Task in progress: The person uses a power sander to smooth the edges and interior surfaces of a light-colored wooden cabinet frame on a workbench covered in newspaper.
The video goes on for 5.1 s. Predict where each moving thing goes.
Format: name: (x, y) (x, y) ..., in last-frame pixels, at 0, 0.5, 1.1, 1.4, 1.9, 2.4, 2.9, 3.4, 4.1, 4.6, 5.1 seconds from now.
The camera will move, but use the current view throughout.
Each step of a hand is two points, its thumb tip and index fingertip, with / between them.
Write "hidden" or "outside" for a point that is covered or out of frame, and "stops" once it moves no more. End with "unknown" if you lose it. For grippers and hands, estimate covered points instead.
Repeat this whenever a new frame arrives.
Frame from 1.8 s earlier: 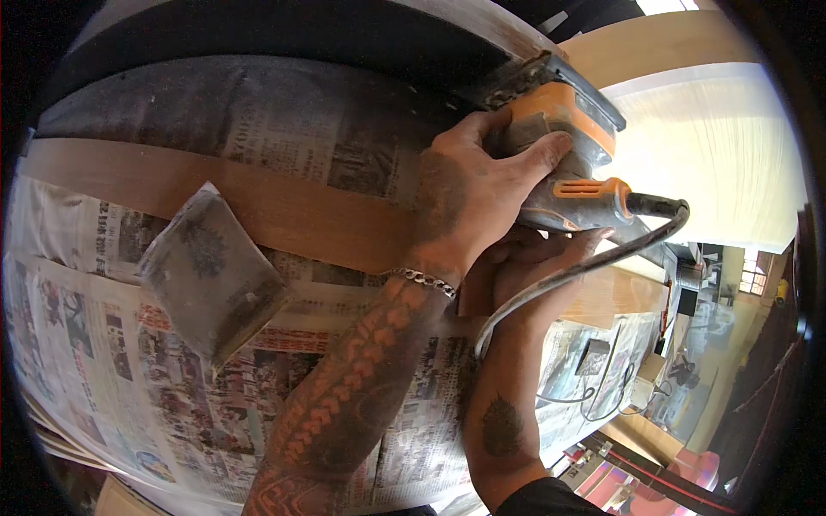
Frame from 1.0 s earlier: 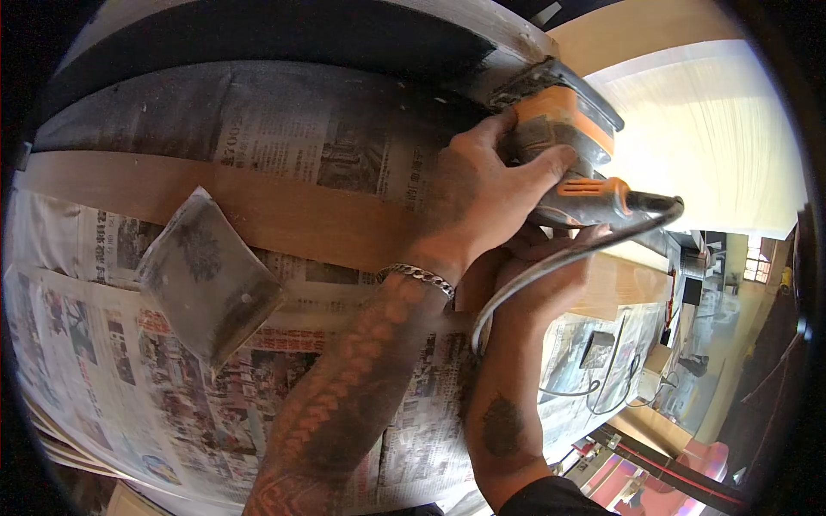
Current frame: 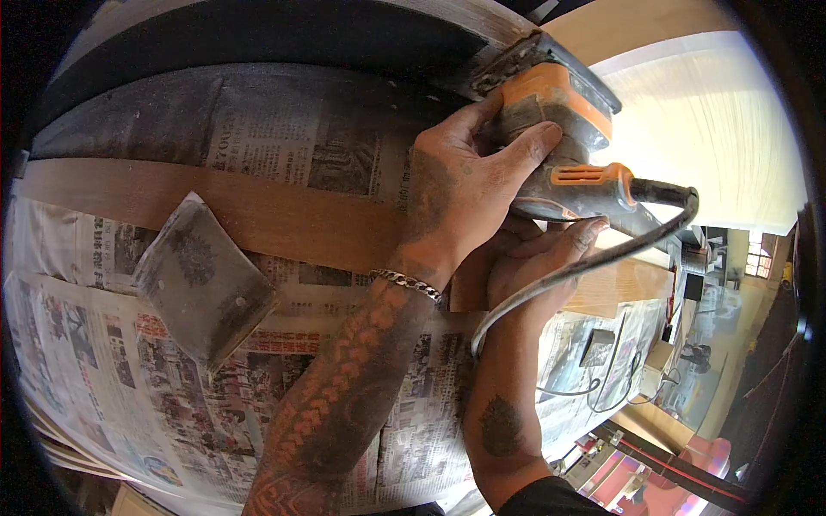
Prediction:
orange and grey corded power sander: (559, 129) (561, 130) (559, 127) (566, 144) (555, 140) (579, 152) (563, 147) (575, 148) (575, 146) (570, 144) (564, 143)
left hand: (554, 132)/(517, 101) (554, 127)/(516, 104) (554, 130)/(513, 99) (555, 144)/(506, 126) (526, 131)/(490, 121) (572, 190)/(535, 130) (570, 183)/(526, 124) (574, 176)/(532, 121) (574, 179)/(536, 117) (569, 171)/(537, 113) (540, 158)/(513, 107)
right hand: (575, 220)/(565, 197) (585, 217)/(569, 193) (579, 222)/(567, 198) (588, 223)/(581, 199) (590, 213)/(572, 196) (623, 243)/(594, 204) (608, 229)/(591, 202) (605, 235)/(598, 202) (613, 232)/(598, 209) (585, 219)/(596, 207) (552, 207)/(580, 196)

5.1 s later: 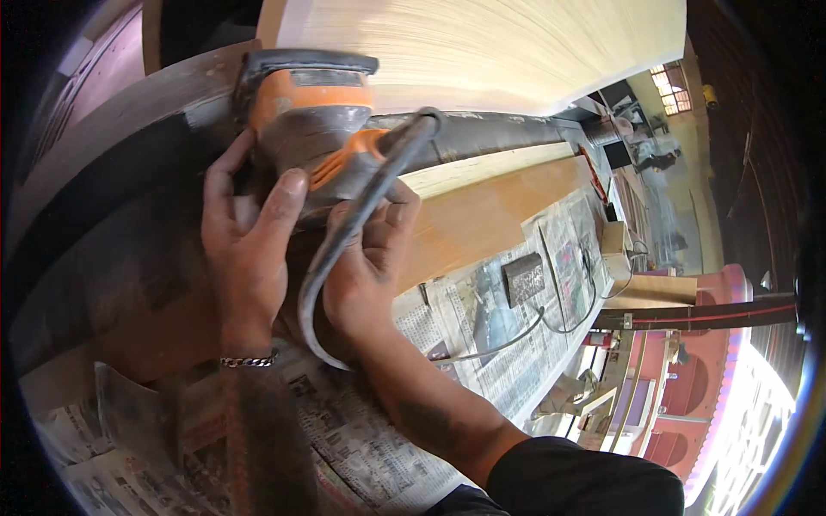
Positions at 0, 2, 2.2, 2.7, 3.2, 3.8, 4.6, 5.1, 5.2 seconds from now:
orange and grey corded power sander: (314, 133) (380, 130) (363, 132) (328, 141) (363, 131) (332, 135) (312, 127) (319, 125) (327, 121)
left hand: (291, 169)/(258, 134) (162, 168)/(168, 161) (169, 166)/(173, 159) (185, 162)/(187, 153) (188, 162)/(188, 149) (196, 163)/(196, 151) stops
right hand: (334, 204)/(370, 167) (349, 175)/(424, 142) (335, 179)/(406, 147) (293, 200)/(378, 151) (324, 174)/(398, 147) (286, 202)/(394, 137) (260, 223)/(389, 121) (260, 217)/(398, 125) (263, 210)/(405, 123)

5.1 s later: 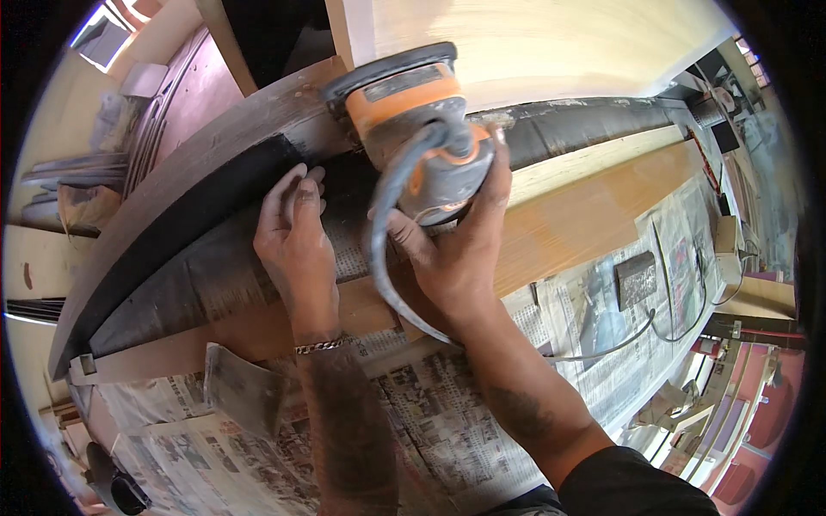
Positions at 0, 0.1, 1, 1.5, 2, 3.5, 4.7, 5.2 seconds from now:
orange and grey corded power sander: (416, 132) (422, 127) (396, 139) (426, 136) (437, 81) (443, 124) (422, 70) hidden
left hand: (306, 176)/(304, 162) (306, 174)/(303, 162) (308, 178)/(305, 164) (310, 173)/(307, 161) (322, 166)/(322, 158) (326, 162)/(319, 154) (324, 165)/(322, 156) (330, 159)/(328, 153)
right hand: (369, 219)/(493, 126) (371, 214)/(500, 124) (367, 225)/(454, 132) (385, 211)/(493, 135) (409, 153)/(576, 63) (408, 181)/(535, 124) (405, 134)/(577, 42) unknown

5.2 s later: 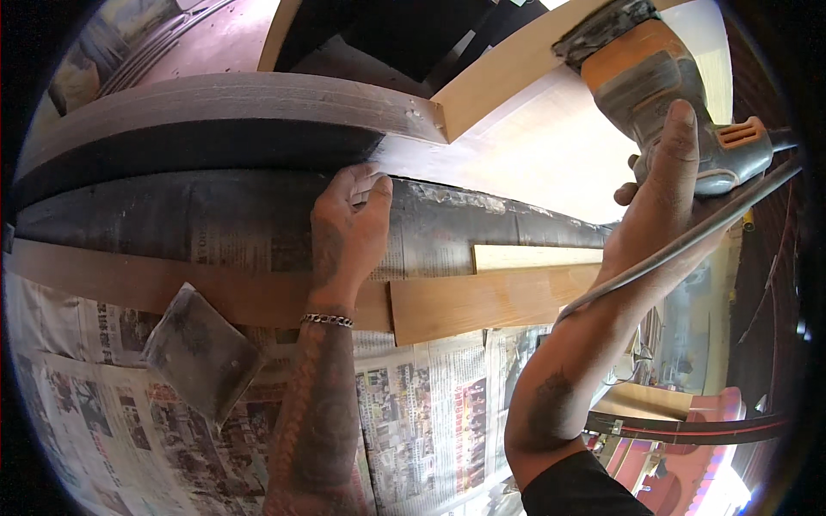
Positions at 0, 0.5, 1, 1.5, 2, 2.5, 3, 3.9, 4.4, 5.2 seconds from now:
orange and grey corded power sander: (658, 101) (509, 165) (516, 195) (510, 198) (508, 207) (498, 210) (468, 198) (521, 203) (541, 206) (528, 201)
left hand: (386, 174)/(375, 166) (379, 173)/(370, 165) (377, 175)/(365, 159) (380, 186)/(352, 143) (362, 154)/(427, 90) (378, 117)/(407, 77) (362, 131)/(413, 78) (361, 141)/(405, 69) (373, 146)/(412, 70) (380, 123)/(402, 74)
right hand: (663, 110)/(734, 151) (482, 188)/(597, 197) (511, 207)/(575, 227) (485, 207)/(557, 225) (478, 211)/(549, 225) (463, 217)/(537, 216) (433, 217)/(495, 214) (497, 217)/(534, 222) (527, 222)/(550, 225) (502, 220)/(535, 218)

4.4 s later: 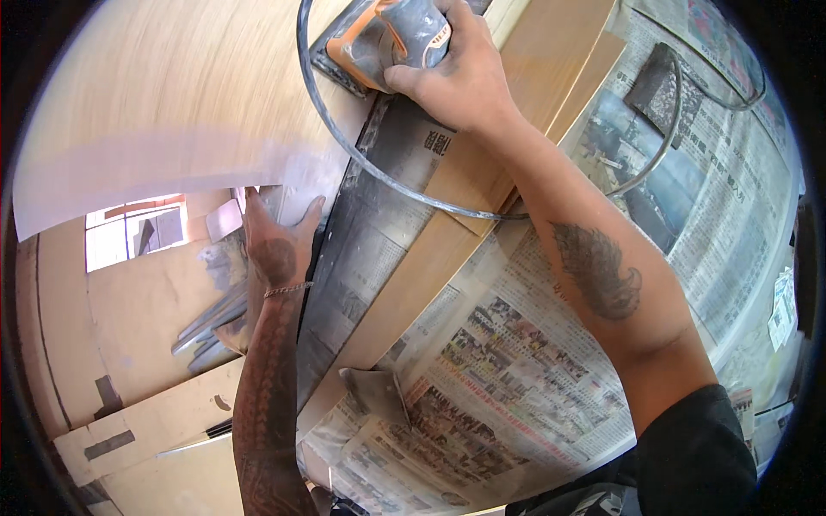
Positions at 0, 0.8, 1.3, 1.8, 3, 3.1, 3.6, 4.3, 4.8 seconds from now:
orange and grey corded power sander: (385, 39) (362, 74) outside outside outside outside (420, 39) (130, 102) (84, 142)
left hand: (318, 201)/(251, 177) (299, 194)/(257, 181) (299, 213)/(259, 199) (298, 223)/(263, 213) (314, 206)/(265, 201) (317, 200)/(264, 194) (321, 182)/(263, 180) (317, 178)/(266, 177) (317, 173)/(267, 174)
right hand: (403, 66)/(432, 11) (383, 116)/(400, 52) (433, 22)/outside outside outside outside (440, 59)/(456, 17) (156, 123)/(113, 30) unknown

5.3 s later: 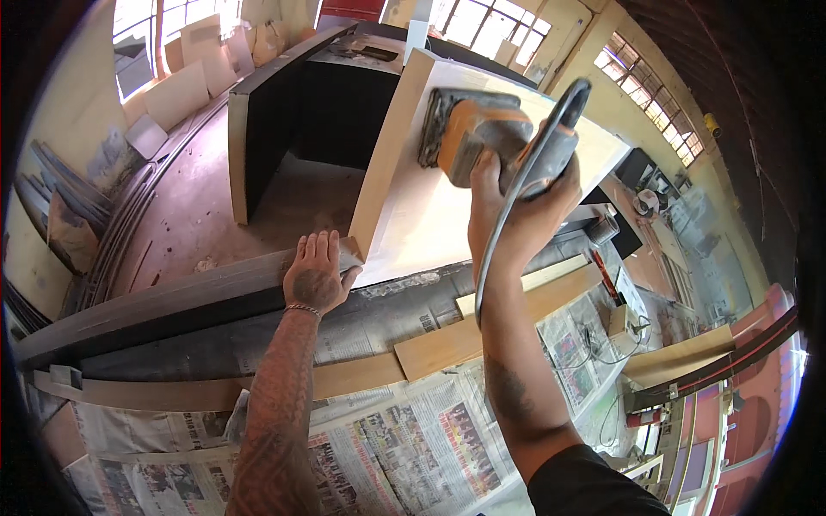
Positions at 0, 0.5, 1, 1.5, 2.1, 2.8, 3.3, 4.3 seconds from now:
orange and grey corded power sander: (494, 142) (533, 135) (525, 119) (506, 109) (593, 96) (531, 61) (524, 55) (538, 64)
right hand: (485, 155)/(564, 148) (536, 135)/(591, 142) (516, 122)/(588, 128) (483, 121)/(584, 105) (603, 59)/(611, 43) (516, 15)/outside (511, 13)/outside (535, 24)/(536, 4)

